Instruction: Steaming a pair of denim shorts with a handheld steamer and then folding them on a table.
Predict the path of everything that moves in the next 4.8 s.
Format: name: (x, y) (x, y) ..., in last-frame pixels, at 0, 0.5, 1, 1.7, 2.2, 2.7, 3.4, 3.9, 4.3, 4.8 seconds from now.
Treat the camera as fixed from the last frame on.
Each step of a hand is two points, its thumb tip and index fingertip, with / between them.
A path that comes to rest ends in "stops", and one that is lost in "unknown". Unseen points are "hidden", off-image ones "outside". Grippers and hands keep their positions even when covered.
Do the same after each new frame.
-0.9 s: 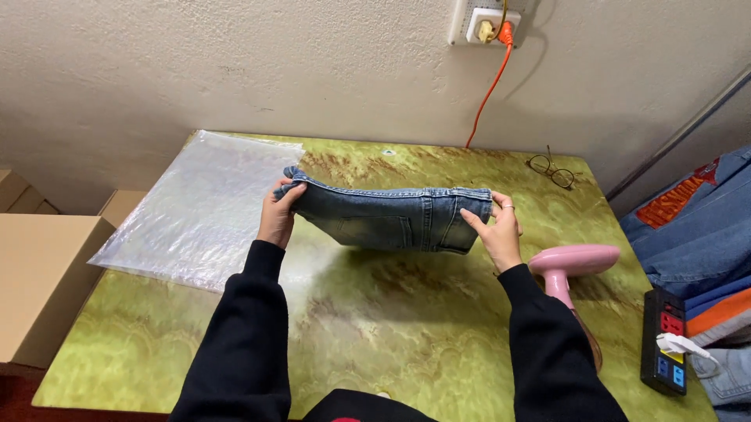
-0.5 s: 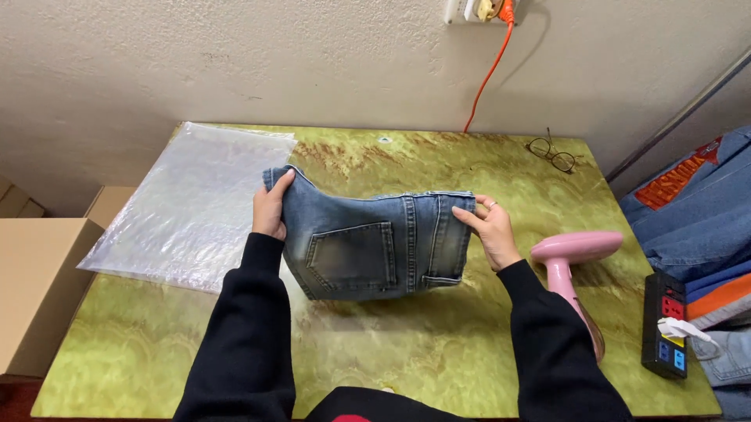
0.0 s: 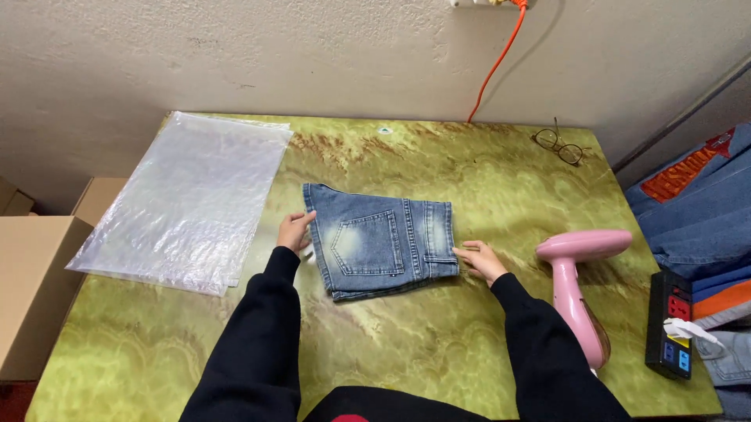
blue denim shorts: (378, 244) (383, 243) (385, 245) (388, 242) (388, 245) (395, 242) (403, 260) stops
left hand: (319, 211)/(305, 216) (335, 261)/(328, 270) (340, 269)/(331, 279) (343, 281)/(331, 278) (348, 266)/(325, 245) (396, 267)/(377, 246) (381, 251)/(376, 248) (396, 233)/(387, 213) (340, 213)/(329, 196) (235, 244)/(228, 240)
right hand: (450, 249)/(464, 246) (447, 260)/(462, 262) (451, 255)/(462, 259) (463, 252)/(469, 253) (438, 246)/(447, 238) (412, 256)/(423, 232) (421, 254)/(433, 243) (414, 256)/(420, 230) stops

